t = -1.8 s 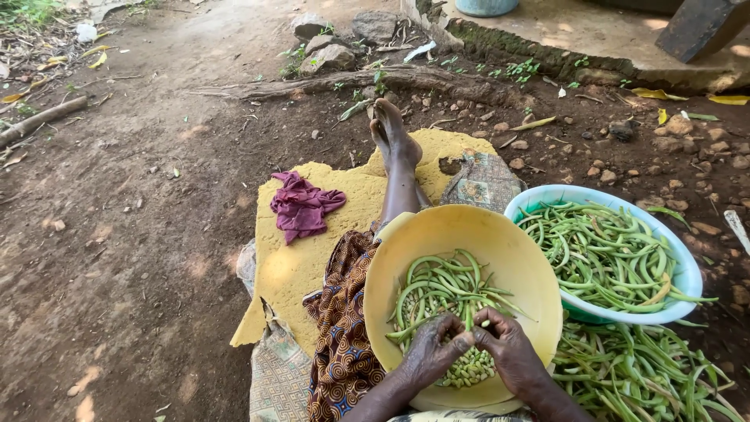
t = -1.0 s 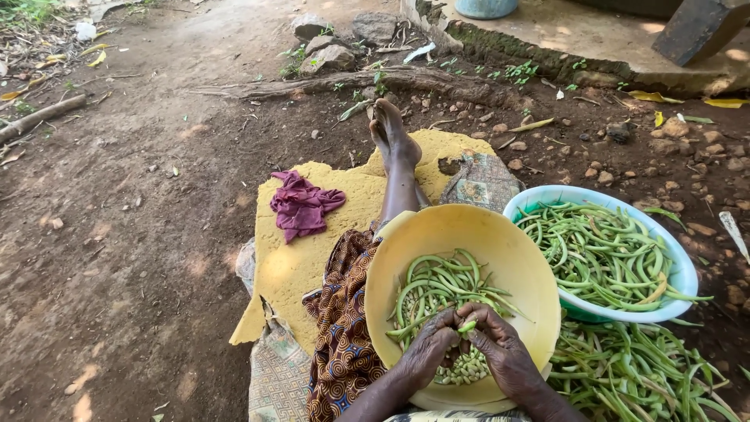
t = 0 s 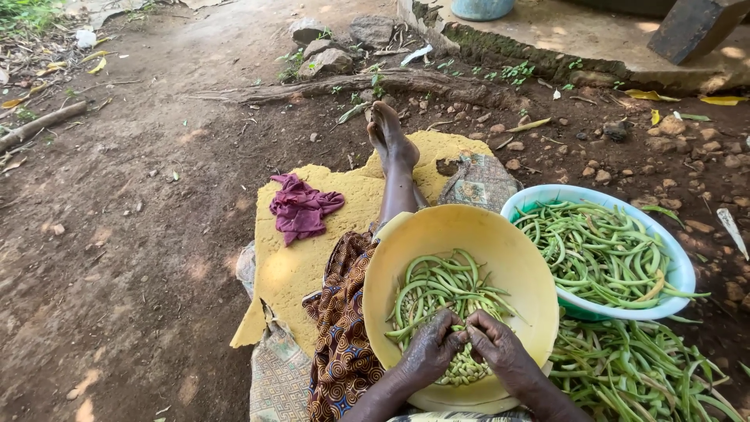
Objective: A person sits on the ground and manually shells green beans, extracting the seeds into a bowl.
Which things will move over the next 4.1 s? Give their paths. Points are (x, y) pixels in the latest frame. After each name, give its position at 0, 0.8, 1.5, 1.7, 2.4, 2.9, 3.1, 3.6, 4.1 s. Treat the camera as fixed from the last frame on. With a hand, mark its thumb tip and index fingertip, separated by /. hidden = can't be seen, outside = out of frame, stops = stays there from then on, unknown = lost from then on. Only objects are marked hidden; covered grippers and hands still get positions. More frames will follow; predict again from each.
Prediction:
green bean pod: hidden hidden (480, 312) (480, 315) (473, 317) (464, 322) (465, 323) (460, 321) (477, 324)
left hand: (464, 334)/(462, 333) (428, 300)/(439, 317) (448, 317)/(458, 304) (465, 334)/(469, 334) (461, 338)/(459, 347) (454, 333)/(457, 339) (454, 338)/(450, 348) (464, 328)/(462, 324) (444, 318)/(452, 314)
right hand: (468, 333)/(468, 338) (568, 336)/(579, 313) (473, 328)/(474, 308) (481, 320)/(481, 307) (468, 328)/(469, 317) (468, 329)/(463, 328) (470, 328)/(467, 332) (469, 330)/(466, 338) (482, 326)/(483, 328)

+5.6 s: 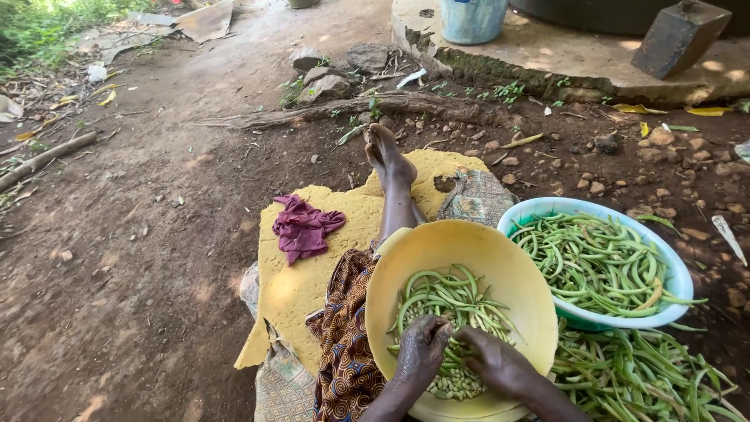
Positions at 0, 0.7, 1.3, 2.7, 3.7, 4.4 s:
green bean pod: hidden (475, 313) (505, 306) (477, 312) (478, 314) (476, 319)
left hand: (448, 329)/(448, 329) (465, 330)/(459, 304) (465, 310)/(468, 318) (459, 324)/(456, 332) (468, 325)/(467, 321) (466, 335)/(464, 324)
right hand: (465, 357)/(457, 340) (481, 323)/(476, 316) (499, 312)/(500, 306) (475, 321)/(473, 313) (477, 323)/(478, 318) (476, 333)/(472, 323)

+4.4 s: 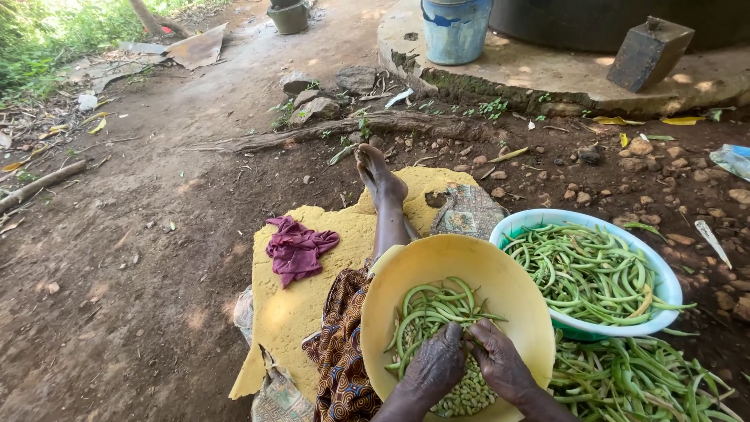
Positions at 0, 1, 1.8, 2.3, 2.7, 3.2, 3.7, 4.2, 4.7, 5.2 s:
green bean pod: (469, 333) (472, 331) (482, 332) (480, 334) (479, 333) (484, 336) (484, 342) (483, 340) hidden hidden
left hand: (460, 350)/(457, 339) (466, 342)/(462, 330) (466, 347)/(470, 345) (460, 354)/(458, 362) (458, 347)/(455, 356) (473, 344)/(463, 345) (466, 342)/(469, 336) (450, 345)/(462, 349) (427, 326)/(435, 315) (431, 321)/(438, 313)
right hand: (469, 348)/(465, 337) (473, 337)/(466, 325) (473, 332)/(469, 333) (468, 335)/(465, 338) (464, 341)/(462, 337) (470, 338)/(463, 331) (468, 345)/(461, 339) (479, 338)/(471, 336) (605, 355)/(638, 322) (461, 362)/(458, 351)

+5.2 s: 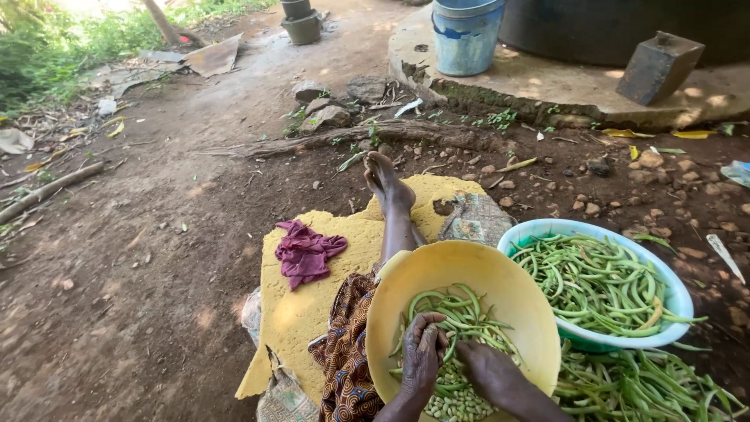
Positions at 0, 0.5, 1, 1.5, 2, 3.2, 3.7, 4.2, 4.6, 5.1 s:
pale yellow-green bean pod: hidden (480, 312) (480, 322) (488, 323) (474, 317) (457, 329) (457, 336) (468, 344) (469, 341) (473, 337)
left hand: (436, 326)/(444, 318) (463, 340)/(464, 341) (467, 352)/(469, 358) (468, 351)/(466, 355) (475, 348)/(476, 349) (459, 339)/(459, 344) (469, 345)/(461, 348) (463, 350)/(465, 353) (472, 347)/(479, 348) (469, 347)/(465, 346)
right hand: (467, 368)/(463, 357) (480, 340)/(477, 332) (477, 335)/(475, 339) (472, 346)/(471, 342) (478, 344)/(472, 339) (474, 348)/(474, 354) (473, 356)/(470, 348) (472, 355)/(470, 331) (472, 350)/(468, 342) (471, 349)/(471, 340)

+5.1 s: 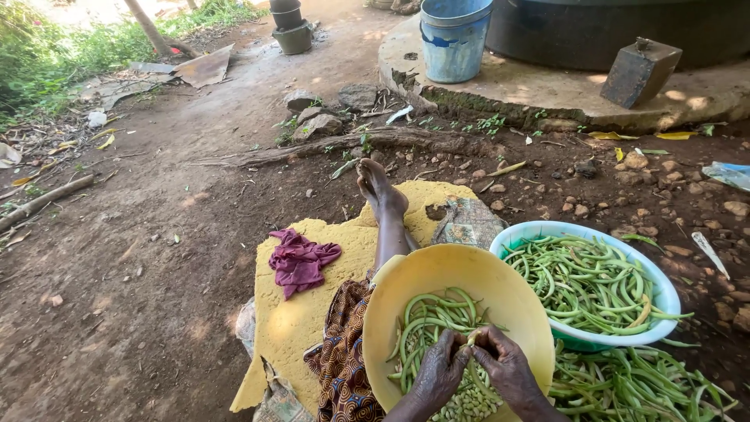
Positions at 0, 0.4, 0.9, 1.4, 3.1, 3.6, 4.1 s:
pale yellow-green bean pod: (471, 340) (480, 339) (480, 341) (473, 342) (513, 349) hidden hidden
left hand: (467, 350)/(463, 348) (463, 349)/(462, 350) (466, 350)/(466, 348) (467, 346)/(462, 349) (448, 360)/(461, 358) (450, 364)/(462, 358) (464, 362)/(477, 358)
right hand: (469, 352)/(469, 343) (474, 345)/(473, 339) (474, 345)/(474, 343) (474, 350)/(467, 341) (530, 324)/(520, 324) outside outside

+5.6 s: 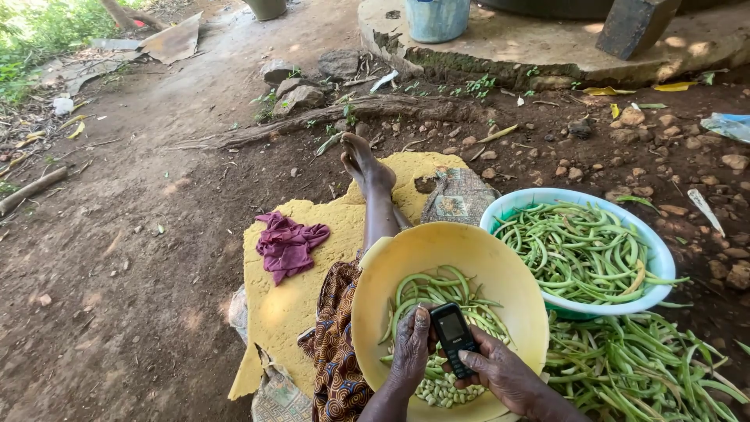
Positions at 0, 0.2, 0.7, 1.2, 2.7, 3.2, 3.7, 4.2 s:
left hand: (421, 310)/(441, 312) (424, 310)/(443, 314) (427, 312)/(445, 315) (428, 311)/(438, 326) (430, 312)/(439, 328) (430, 312)/(440, 326) stops

